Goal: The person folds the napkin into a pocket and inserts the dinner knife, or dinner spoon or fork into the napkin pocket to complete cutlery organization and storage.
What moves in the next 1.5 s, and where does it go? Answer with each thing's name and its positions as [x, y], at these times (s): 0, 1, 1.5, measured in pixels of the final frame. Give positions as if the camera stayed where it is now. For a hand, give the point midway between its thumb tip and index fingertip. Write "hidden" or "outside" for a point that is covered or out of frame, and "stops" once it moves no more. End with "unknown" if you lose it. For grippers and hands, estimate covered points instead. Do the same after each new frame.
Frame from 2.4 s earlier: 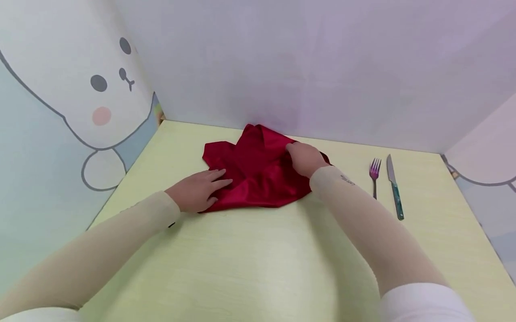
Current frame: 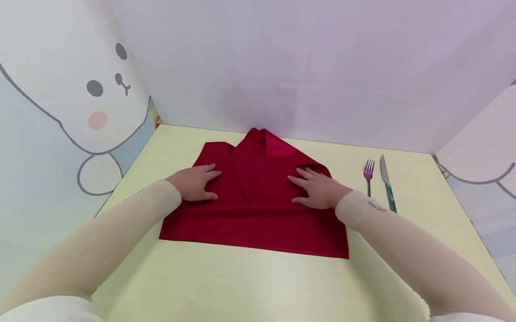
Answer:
right hand: [293, 191] [302, 175] unknown

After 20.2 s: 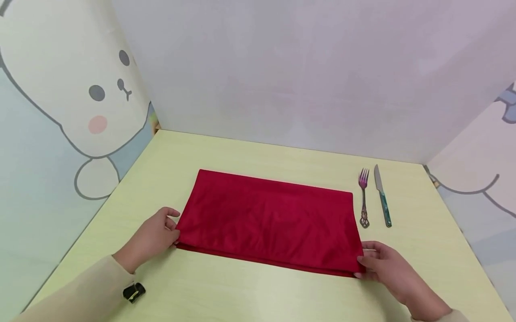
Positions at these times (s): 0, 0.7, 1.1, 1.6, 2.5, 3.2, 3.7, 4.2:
left hand: [175, 227] [175, 231] [173, 232] [173, 234] [173, 242] [249, 206] [329, 197] [342, 192]
right hand: [362, 254] [366, 260] [365, 261] [362, 264] [359, 267] [357, 277] [367, 266] [370, 261]

